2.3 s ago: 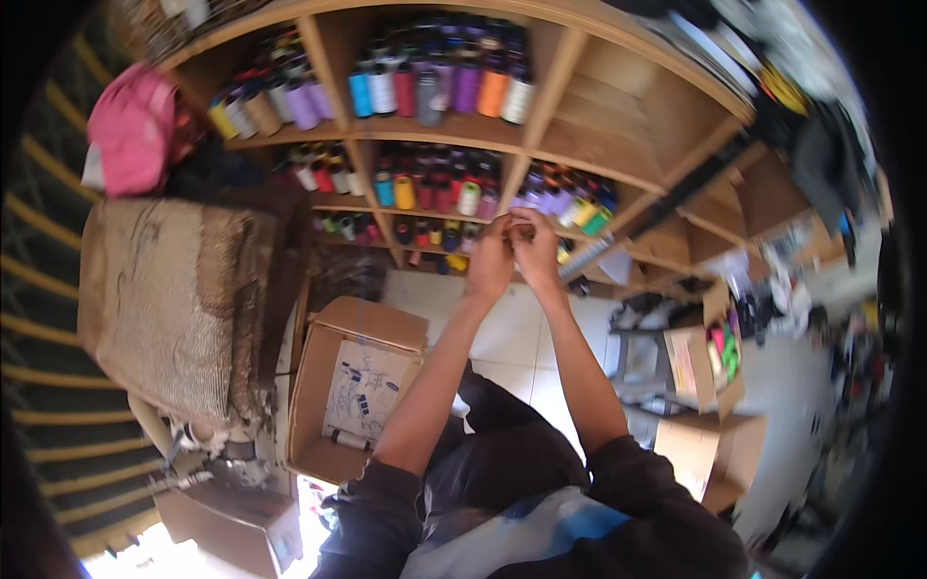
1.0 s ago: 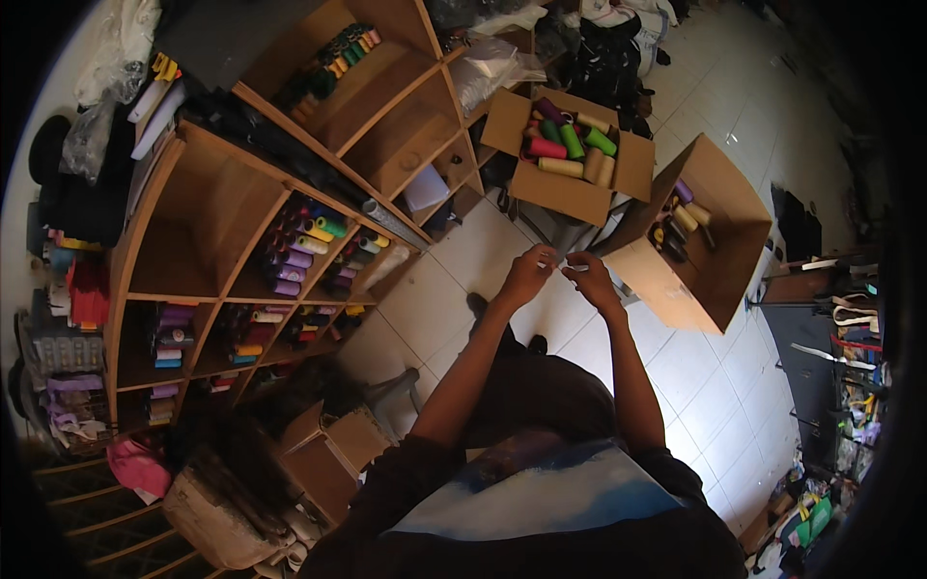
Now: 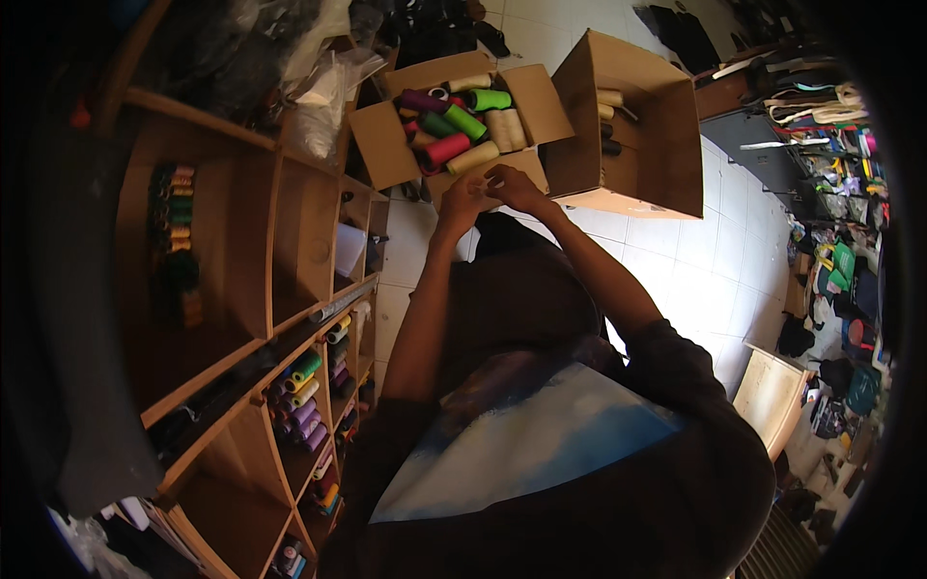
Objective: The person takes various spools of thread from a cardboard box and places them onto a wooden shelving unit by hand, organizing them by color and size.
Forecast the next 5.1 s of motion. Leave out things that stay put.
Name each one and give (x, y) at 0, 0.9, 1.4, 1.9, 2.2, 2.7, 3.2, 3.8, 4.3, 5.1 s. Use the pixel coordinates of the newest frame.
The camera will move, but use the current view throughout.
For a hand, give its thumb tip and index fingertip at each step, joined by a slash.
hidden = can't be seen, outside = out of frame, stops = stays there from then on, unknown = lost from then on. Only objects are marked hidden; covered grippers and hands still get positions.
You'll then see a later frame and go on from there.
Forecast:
thick lime green thread spool: (491, 100) (491, 100) (491, 100) (495, 107) (494, 103) (428, 93) (306, 238) (232, 306) (192, 318) (191, 323)
slim lime green thread spool: (465, 122) (465, 122) (452, 120) (482, 142) (491, 142) (472, 110) (325, 207) (230, 272) (188, 286) (185, 283)
left hand: (482, 191)/(479, 183) (485, 182)/(482, 175) (465, 147)/(462, 140) (479, 119)/(481, 102) (475, 124)/(474, 103) (448, 118)/(414, 99) (341, 238)/(297, 234) (257, 284)/(237, 302) (213, 298)/(203, 315) (239, 295)/(204, 305)
right hand: (486, 192)/(488, 178) (488, 125)/(487, 113) (458, 139)/(462, 127) (465, 156)/(474, 133) (489, 168)/(497, 151) (477, 129)/(472, 112) (347, 228)/(322, 197) (256, 281)/(235, 256) (210, 294)/(187, 273) (210, 280)/(189, 264)

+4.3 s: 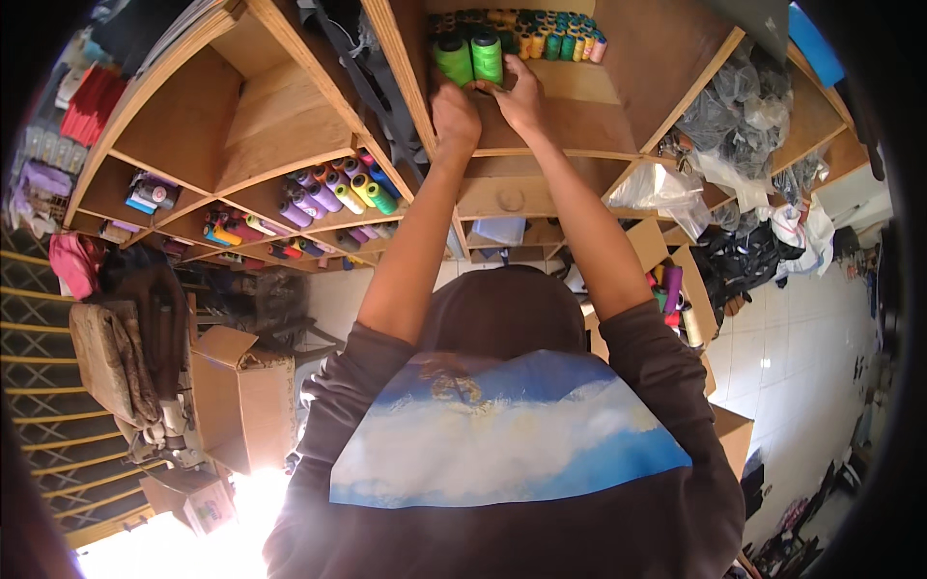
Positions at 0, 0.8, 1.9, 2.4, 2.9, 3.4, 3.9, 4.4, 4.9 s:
cream thread spool with green core: (631, 349) (631, 349) (631, 349) (631, 349) (639, 359) (636, 276) (573, 148) (528, 50) (518, 53)
beige thread spool: (655, 366) (655, 366) (655, 366) (655, 366) (653, 364) (662, 357) (695, 249) (562, 62) (546, 54)
left hand: (472, 86)/(451, 74) (481, 117)/(468, 75) (483, 119)/(472, 104) (634, 321)/(651, 313) (621, 351)/(645, 342) (636, 299)/(637, 264) (582, 165)/(554, 133) (535, 77)/(507, 56) (524, 70)/(507, 72)
right hand: (476, 82)/(497, 55) (487, 82)/(501, 57) (505, 135)/(507, 125) (667, 358)/(678, 352) (642, 373)/(678, 359) (648, 356)/(679, 347) (687, 252)/(712, 228) (543, 71)/(571, 51) (537, 67)/(554, 51)

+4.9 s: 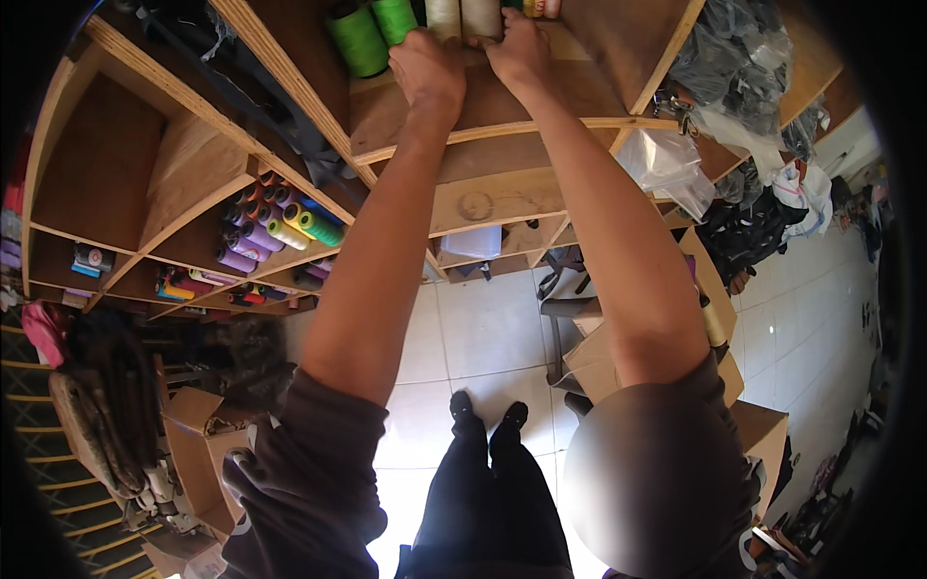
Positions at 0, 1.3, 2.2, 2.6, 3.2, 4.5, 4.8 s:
beige thread spool: (482, 17) (466, 0) stops
pink thread spool: hidden (639, 327) (651, 273) (522, 50) (511, 12) outside outside
red thread spool: hidden (665, 353) (702, 292) (579, 44) (549, 16) (558, 9) (558, 9)
left hand: (458, 41)/(437, 48) (624, 328)/(650, 316) (658, 304)/(642, 250) (554, 74)/(512, 39) (518, 35)/(498, 23) (645, 200)/(650, 189) (658, 304)/(666, 284)
right hand: (475, 37)/(493, 16) (642, 357)/(671, 352) (686, 294)/(709, 260) (558, 61)/(586, 29) (548, 34)/(551, 26) (644, 306)/(650, 294) (697, 324)/(703, 318)

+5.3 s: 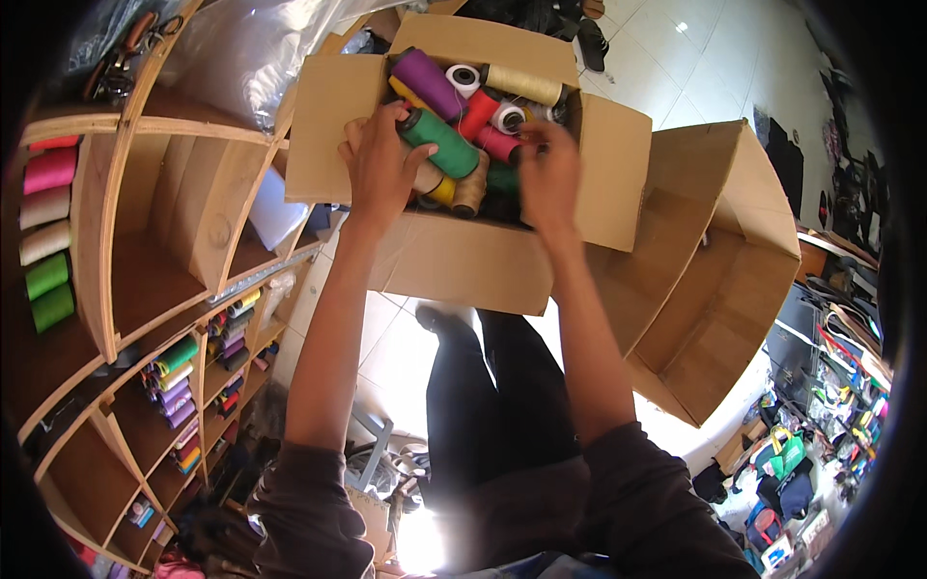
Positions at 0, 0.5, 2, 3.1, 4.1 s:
emerald green thread spool: (440, 145) (441, 145) (51, 182) (44, 180) (44, 180)
loosely wound emerald green thread spool: (503, 179) (499, 182) (41, 147) (50, 152) (50, 152)
tan thread spool: (364, 163) (364, 163) (364, 163) (364, 163) (406, 164)
purple thread spool: (429, 84) (429, 84) (429, 84) (429, 84) (474, 109)
left hand: (426, 149)/(403, 113) (439, 149)/(414, 117) (63, 164)/(35, 187) (224, 217)/(211, 209) (425, 175)/(388, 143)
right hand: (516, 145)/(517, 131) (514, 186)/(514, 165) (50, 154)/(48, 135) (262, 249)/(249, 232) (475, 118)/(502, 89)

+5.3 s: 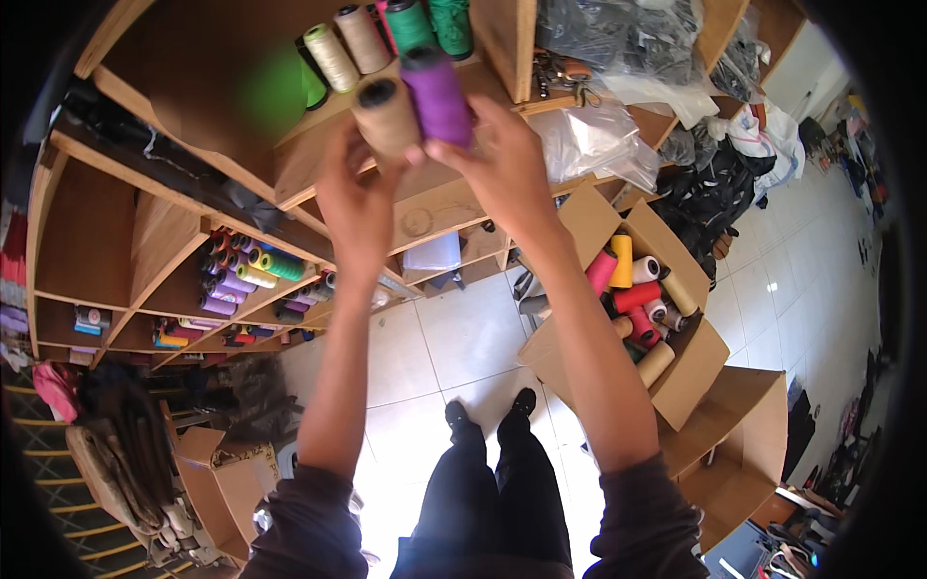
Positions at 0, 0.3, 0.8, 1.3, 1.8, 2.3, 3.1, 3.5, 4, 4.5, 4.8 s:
tan thread spool: (387, 119) (353, 66) (348, 41) (345, 65) stops
purple thread spool: (437, 98) (389, 44) (395, 39) (380, 49) stops
bright pink thread spool: (575, 302) (575, 302) (575, 302) (575, 302) (573, 284) (600, 297) (277, 114) stops
bright pink thread spool: (600, 272) (600, 272) (600, 272) (600, 272) (594, 266) (642, 282) (315, 86) stops
left hand: (418, 155)/(378, 118) (373, 83)/(339, 71) (359, 68)/(339, 62) (559, 313)/(562, 299) (571, 316)/(570, 299) (598, 307)/(591, 276) (295, 106)/(262, 96) (310, 127)/(288, 135) (310, 137)/(292, 143) (306, 136)/(292, 145) (484, 310)/(491, 297)
right hand: (433, 147)/(464, 105) (376, 82)/(411, 55) (400, 66)/(413, 54) (570, 327)/(576, 315) (593, 271)/(608, 247) (627, 300)/(649, 271) (318, 88)/(337, 53) (320, 114)/(342, 80) (322, 114)/(345, 96) (325, 122)/(328, 122) (484, 310)/(492, 296)

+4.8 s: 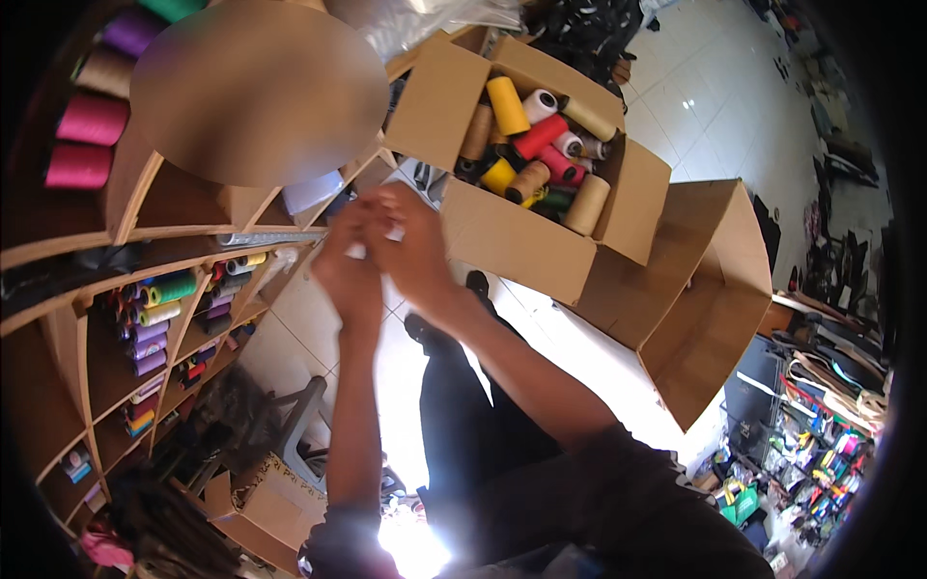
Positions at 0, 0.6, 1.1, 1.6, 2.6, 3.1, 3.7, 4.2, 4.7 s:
loosely wound bright yellow thread spool: (500, 177) (510, 194) (509, 171) (489, 159) (181, 12) outside (176, 16) stops
golden yellow thread spool: (507, 106) (511, 102) (545, 119) (546, 154) outside outside outside stops
left hand: (362, 222)/(363, 205) (489, 180)/(489, 158) (516, 196)/(489, 160) (513, 211)/(479, 153) (231, 18)/(183, 26) (236, 7)/(188, 24) (480, 252)/(478, 245) (529, 166)/(516, 141) (535, 135)/(516, 103)
right hand: (360, 222)/(362, 202) (503, 119)/(523, 101) (524, 127)/(551, 115) (523, 182)/(539, 138) outside outside (539, 238)/(536, 226) (560, 162)/(573, 147) (555, 159)/(579, 149)

